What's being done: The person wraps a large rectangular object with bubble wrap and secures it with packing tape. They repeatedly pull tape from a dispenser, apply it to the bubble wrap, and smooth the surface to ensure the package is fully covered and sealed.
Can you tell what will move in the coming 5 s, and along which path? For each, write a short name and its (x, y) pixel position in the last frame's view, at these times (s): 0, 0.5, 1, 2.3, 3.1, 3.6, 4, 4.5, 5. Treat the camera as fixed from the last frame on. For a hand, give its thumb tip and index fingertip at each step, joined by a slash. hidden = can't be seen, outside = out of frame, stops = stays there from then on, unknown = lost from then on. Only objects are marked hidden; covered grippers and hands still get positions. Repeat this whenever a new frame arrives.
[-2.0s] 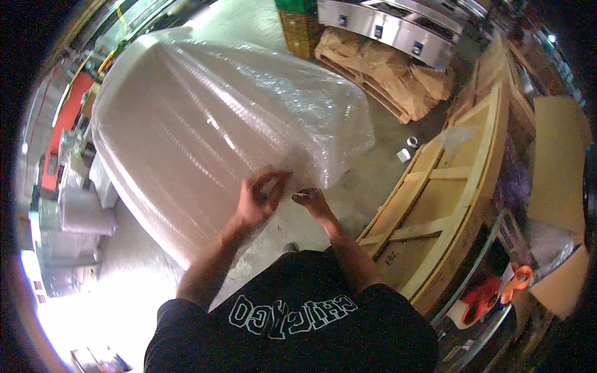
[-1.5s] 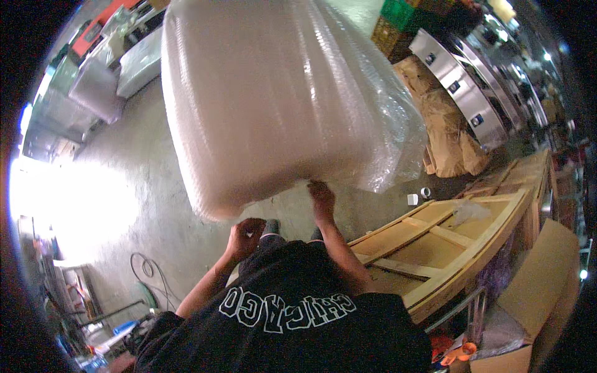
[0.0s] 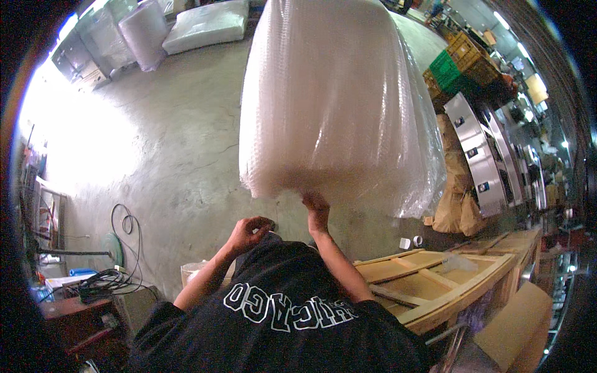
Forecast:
clear bubble wrap sheet: (331, 107) (330, 106) (332, 112) (334, 115) (349, 116) (341, 112) (335, 112) (328, 105) (333, 114)
left hand: (268, 227)/(269, 224) (251, 213)/(252, 209) (262, 206)/(260, 197) (271, 196)/(276, 200) (233, 176)/(232, 186) (229, 182)/(225, 189) (228, 185)/(226, 190) (234, 185)/(228, 191) (238, 193)/(242, 194)
right hand: (303, 197)/(302, 195) (293, 197)/(294, 196) (292, 210)/(292, 208) (290, 227)/(287, 232) (403, 205)/(397, 201) (382, 205)/(380, 203) (377, 200)/(376, 196) (375, 195)/(372, 193) (388, 208)/(381, 205)

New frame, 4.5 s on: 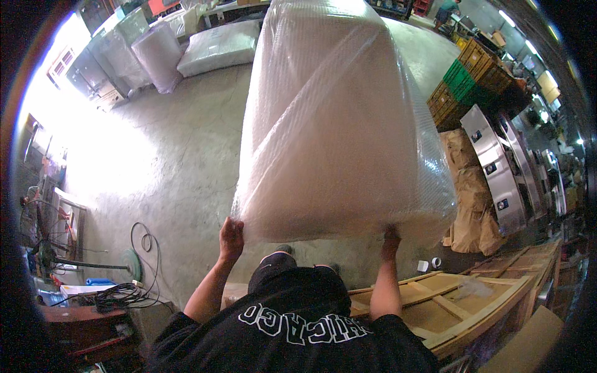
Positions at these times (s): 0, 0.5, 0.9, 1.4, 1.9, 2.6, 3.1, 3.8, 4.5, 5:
clear bubble wrap sheet: (336, 135) (338, 147) (315, 156) (302, 164) (311, 139) (328, 132) (316, 152) (310, 164) (313, 158) (322, 151)
left hand: (241, 221)/(236, 226) (241, 234)/(246, 233) (243, 237)/(248, 237) (245, 236)/(247, 241) (258, 148)/(267, 120) (279, 139)/(284, 142) (241, 239)/(237, 236) (240, 229)/(240, 227) (241, 217)/(241, 215) (240, 215)/(247, 212)
right hand: (387, 224)/(385, 221) (400, 239)/(393, 235) (306, 281)/(288, 260) (256, 253)/(252, 255) (264, 275)/(267, 274) (256, 245)/(254, 245) (251, 249)/(247, 250) (251, 249)/(250, 251) (258, 234)/(263, 236) (266, 235)/(280, 239)

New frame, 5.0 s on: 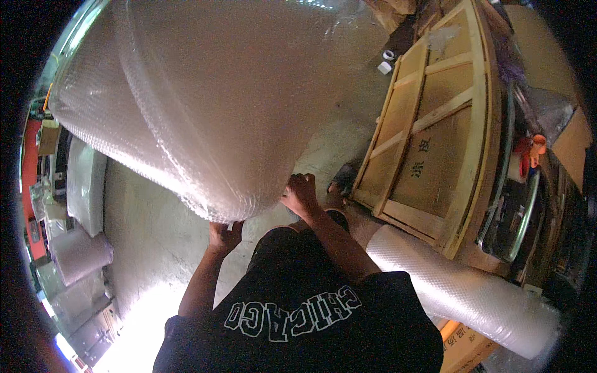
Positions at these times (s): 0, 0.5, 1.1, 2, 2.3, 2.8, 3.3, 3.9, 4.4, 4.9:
clear bubble wrap sheet: (205, 93) (202, 74) (215, 68) (187, 82) (187, 82) (187, 82) (187, 82) (187, 82) (186, 89) (205, 84)
red tape dispenser with tape roll: (520, 158) (520, 158) (520, 158) (554, 179) (354, 240) (283, 291) (244, 283) (253, 218) (252, 218) (309, 246)
left hand: (241, 221)/(240, 211) (232, 212)/(230, 205) (229, 203)/(224, 198) (259, 257)/(257, 250) (316, 261)/(335, 228) (244, 273)/(263, 255) (243, 264)/(241, 261) (253, 152)/(275, 133) (238, 207)/(255, 199) (263, 260)/(275, 235)
right hand: (275, 199)/(286, 186) (259, 205)/(271, 187) (463, 174)/(457, 176) (546, 193)/(551, 192) (384, 266)/(399, 248) (256, 303)/(296, 295) (236, 301)/(256, 292) (238, 239)/(256, 224) (236, 234)/(256, 214) (292, 257)/(319, 243)

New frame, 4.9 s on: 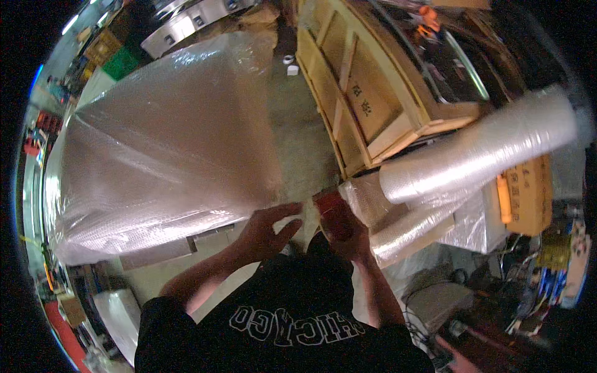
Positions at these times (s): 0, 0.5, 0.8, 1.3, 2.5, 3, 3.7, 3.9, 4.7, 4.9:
red tape dispenser with tape roll: (334, 214) (320, 170) (316, 155) (333, 155) (338, 129) (292, 130) (295, 155) (296, 154) (305, 131) (314, 116)
left hand: (300, 225)/(296, 206) (311, 98)/(307, 99) (289, 141)/(296, 154) (258, 119)/(266, 128) (300, 119)/(306, 127) (222, 137)/(221, 138) (276, 155)/(269, 140) (275, 146)/(272, 148) (296, 166)/(293, 173) (276, 120)/(286, 134)
right hand: (328, 231)/(338, 202) (336, 187)/(325, 164) (336, 171)/(326, 164) (338, 152)/(329, 141) (338, 125)/(335, 131) (327, 148)/(292, 124) (315, 166)/(296, 154) (315, 162)/(299, 153) (315, 151)/(307, 135) (323, 141)/(311, 115)

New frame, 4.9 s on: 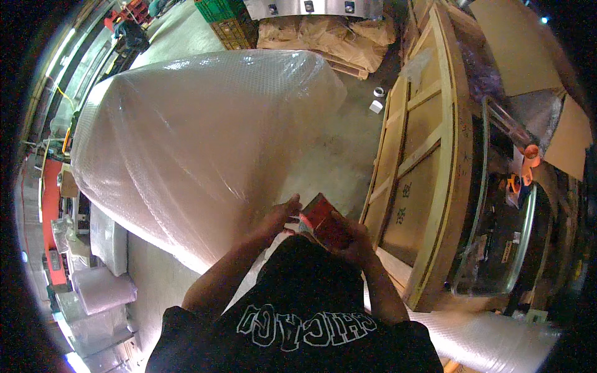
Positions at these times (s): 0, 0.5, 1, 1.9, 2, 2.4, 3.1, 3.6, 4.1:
clear bubble wrap sheet: (191, 149) (191, 149) (191, 149) (192, 158) (192, 155) (220, 114) (227, 82) (311, 6) (311, 6)
red tape dispenser with tape roll: (325, 222) (309, 217) (306, 181) (340, 181) (343, 181) (353, 181) (359, 154) (449, 90) (509, 141)
left hand: (293, 198)/(300, 209) (288, 193)/(297, 202) (240, 129)/(237, 112) (289, 179)/(297, 184) (295, 178)/(300, 185) (348, 160)/(342, 130) (286, 156)/(284, 151) (325, 127)/(330, 120) (316, 116)/(323, 107)
right hand: (324, 242)/(328, 212) (317, 237)/(313, 206) (321, 206)/(309, 173) (314, 208)/(311, 199) (324, 207)/(323, 200) (345, 193)/(358, 180) (355, 166)/(364, 153) (426, 110)/(454, 85) (502, 148)/(519, 147)

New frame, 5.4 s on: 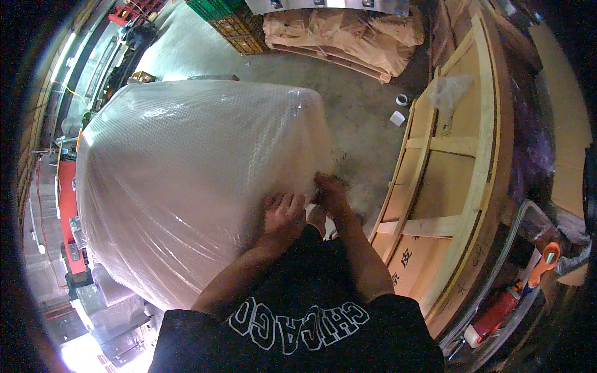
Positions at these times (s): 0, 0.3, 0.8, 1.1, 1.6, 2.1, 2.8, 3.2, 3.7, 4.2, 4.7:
clear bubble wrap sheet: (196, 177) (194, 175) (193, 172) (191, 174) (189, 179) (188, 172) (190, 159) (188, 168) (186, 163) (234, 145) (191, 176)
red tape dispenser with tape roll: (493, 316) (493, 316) (493, 316) (493, 316) (493, 316) (493, 316) (493, 316) (493, 316) (493, 316) (501, 306) (503, 348)
left hand: (301, 208)/(301, 198) (303, 211)/(304, 206) (305, 220)/(306, 208) (306, 223)/(307, 209) (309, 217)/(306, 198) (310, 226)/(304, 204) (287, 219)/(289, 209) (286, 230)/(288, 221) (272, 232)/(271, 226) (279, 213)/(279, 209) (280, 225)/(283, 220)
right hand: (316, 176)/(309, 179) (292, 182)/(291, 183) (318, 179)/(331, 165) (311, 184)/(309, 167) (319, 182)/(324, 164) (301, 169)/(305, 168) (320, 154)/(316, 162) (316, 160)/(320, 164) (308, 160)/(311, 157) (499, 309)/(508, 315) (493, 354)/(503, 354)

